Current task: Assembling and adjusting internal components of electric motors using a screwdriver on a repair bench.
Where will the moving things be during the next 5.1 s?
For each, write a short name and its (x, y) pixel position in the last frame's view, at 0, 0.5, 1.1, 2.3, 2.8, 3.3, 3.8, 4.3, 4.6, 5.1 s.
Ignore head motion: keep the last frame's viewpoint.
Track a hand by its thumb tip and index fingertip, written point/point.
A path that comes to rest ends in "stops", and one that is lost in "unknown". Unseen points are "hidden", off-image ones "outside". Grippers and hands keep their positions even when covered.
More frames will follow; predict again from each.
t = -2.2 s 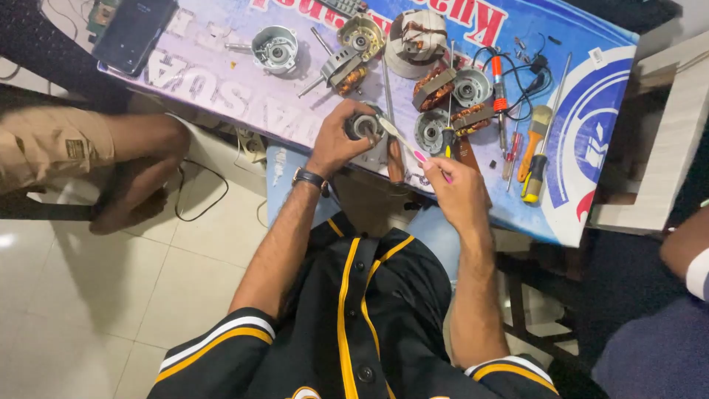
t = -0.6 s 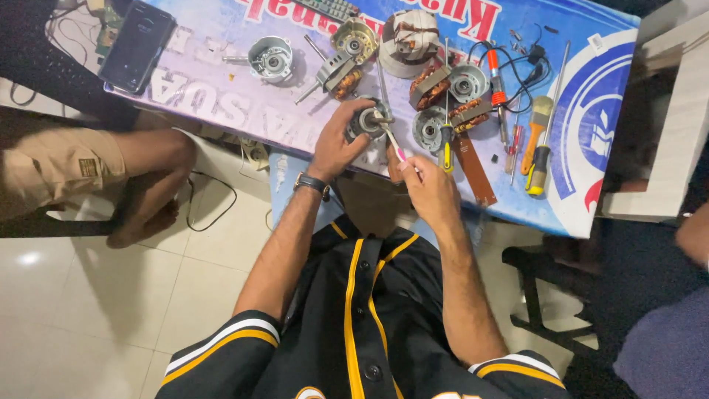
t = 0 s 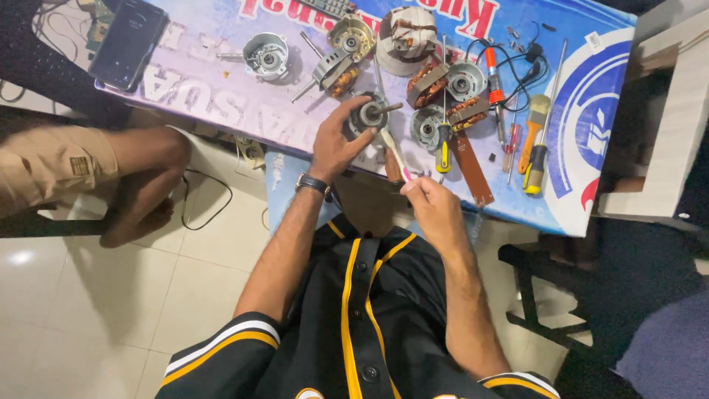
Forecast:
pink and white toothbrush: (400, 162) (391, 155) (385, 151) (387, 146) (407, 140) (399, 121) stops
long screwdriver with black and yellow handle: (445, 111) (445, 111) (445, 111) (445, 111) (445, 111) (445, 112) (465, 126) (452, 189) (437, 188) (433, 186)
right hand: (408, 187)/(400, 192) (399, 175)/(396, 191) (394, 172)/(394, 188) (397, 164)/(392, 173) (410, 165)/(415, 146) (440, 164)/(454, 146) (476, 168)/(492, 138) (493, 232)/(492, 201) (477, 225)/(473, 198) (471, 218)/(467, 194)

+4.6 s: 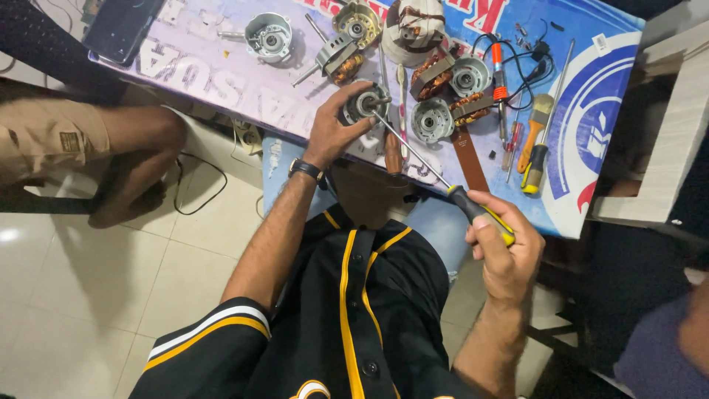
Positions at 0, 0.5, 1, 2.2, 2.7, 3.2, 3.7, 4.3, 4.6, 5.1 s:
long screwdriver with black and yellow handle: (441, 180) (436, 177) (418, 175) (418, 165) (425, 174) (422, 173) (421, 172) (416, 165) stops
left hand: (373, 121)/(369, 87) (375, 119)/(366, 88) (377, 116)/(361, 86) (377, 112)/(364, 81) (375, 116)/(365, 87) (377, 114)/(358, 86) (379, 111)/(355, 87) (375, 107)/(364, 80) stops
right hand: (478, 219)/(476, 192) (473, 211)/(470, 188) (448, 211)/(447, 190) (441, 204)/(440, 185) (450, 207)/(449, 189) (438, 209)/(443, 189) (444, 206)/(445, 189) (438, 208)/(441, 191) (442, 202)/(444, 187) (439, 201)/(442, 187)

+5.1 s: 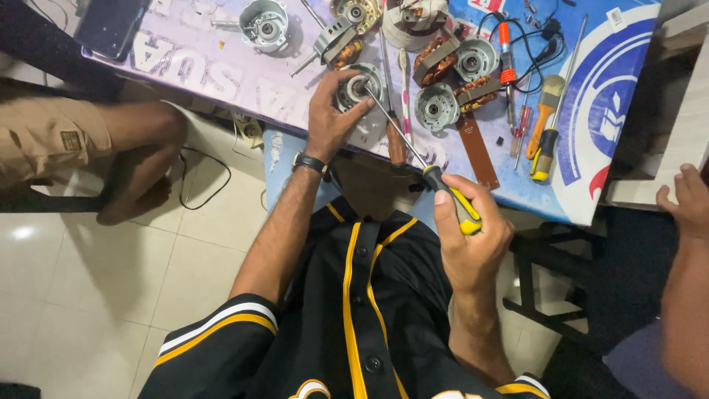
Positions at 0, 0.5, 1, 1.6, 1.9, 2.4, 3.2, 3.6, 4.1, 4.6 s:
long screwdriver with black and yellow handle: (420, 158) (440, 147) (439, 158) (422, 153) (424, 157) (421, 167) (431, 161) (441, 152) (397, 163) (377, 171)
right hand: (443, 194)/(446, 179) (469, 182)/(470, 164) (470, 202)/(472, 183) (434, 201)/(435, 184) (434, 206)/(437, 192) (437, 207)/(440, 191) (475, 185)/(466, 175) (492, 168)/(479, 165) (403, 214)/(411, 192) (366, 234)/(369, 204)

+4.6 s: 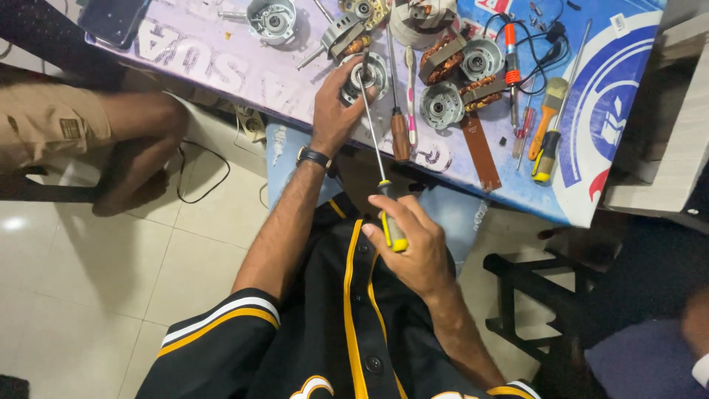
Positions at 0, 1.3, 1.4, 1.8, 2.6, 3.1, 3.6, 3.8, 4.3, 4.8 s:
long screwdriver with black and yellow handle: (380, 165) (434, 161) (434, 159) (424, 159) (434, 157) (456, 153) (467, 135) (472, 134) (447, 158) (446, 160)
motor rotor with shaft in round metal housing: (364, 78) (365, 82) (365, 83) (369, 89) (373, 100) (365, 92) (373, 102) (371, 98) (364, 87) (361, 84)
left hand: (373, 88)/(361, 57) (376, 93)/(363, 65) (376, 94)/(364, 67) (379, 100)/(367, 71) (383, 113)/(377, 84) (374, 102)/(365, 75) (380, 116)/(379, 87) (380, 112)/(376, 81) (375, 98)/(363, 69) (373, 94)/(361, 66)
right hand: (368, 228)/(371, 198) (436, 226)/(442, 193) (441, 223)/(445, 189) (432, 214)/(436, 183) (474, 186)/(456, 168) (516, 172)/(487, 167) (543, 123)/(491, 137) (557, 126)/(501, 138) (511, 186)/(477, 171) (497, 194)/(479, 172)

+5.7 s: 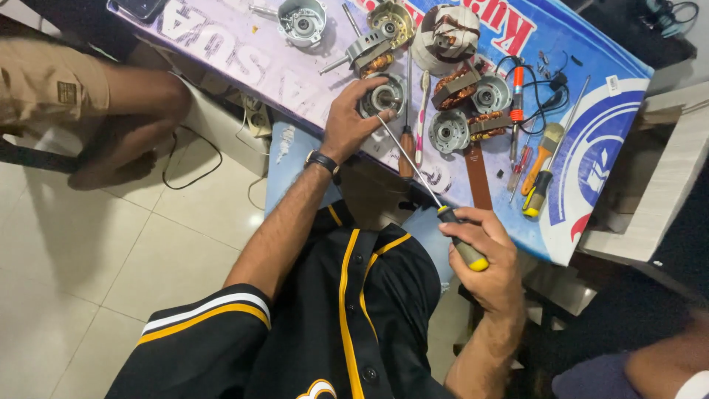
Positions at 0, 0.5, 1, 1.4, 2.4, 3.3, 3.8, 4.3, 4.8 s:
pink and white toothbrush: (421, 117) (421, 117) (421, 117) (421, 117) (421, 128) (425, 142) (403, 143) (406, 130) (414, 130)
long screwdriver with black and yellow handle: (430, 191) (424, 203) (560, 185) (523, 163) stops
right hand: (452, 242)/(441, 224) (460, 269)/(428, 255) (516, 234)/(527, 220) (490, 198)/(507, 180) (427, 168)/(429, 167) (431, 174)/(420, 165) (416, 178)/(404, 180) (418, 162)/(412, 182) (426, 166)/(421, 186)

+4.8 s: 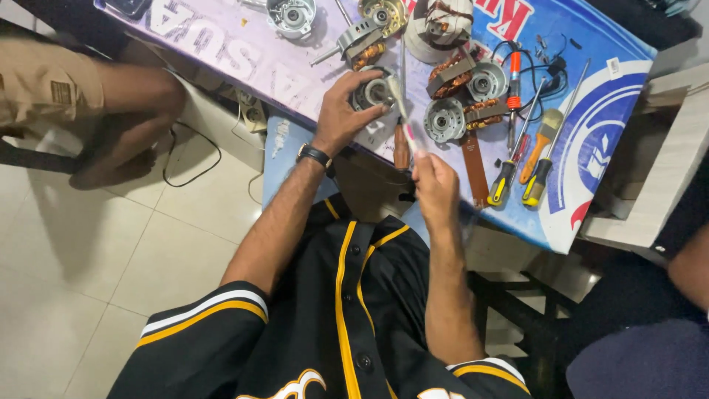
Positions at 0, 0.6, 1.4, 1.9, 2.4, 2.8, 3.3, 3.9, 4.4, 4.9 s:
pink and white toothbrush: (405, 122) (396, 136) (394, 129) (405, 136) (407, 149) (440, 133) (401, 127) (399, 128) (463, 131) (420, 145)
left hand: (386, 105)/(378, 74) (388, 112)/(382, 75) (396, 111)/(386, 75) (388, 112)/(382, 77) (385, 116)/(383, 80) (389, 118)/(386, 88) (386, 120)/(383, 88) (390, 119)/(386, 89) (387, 111)/(380, 78) (385, 117)/(384, 87)
right hand: (418, 158)/(414, 178) (402, 159)/(401, 195) (409, 159)/(410, 189) (422, 160)/(438, 192) (424, 162)/(443, 184) (456, 148)/(468, 172) (415, 136)/(431, 158) (415, 138)/(431, 160) (479, 152)/(474, 182) (435, 159)/(449, 191)

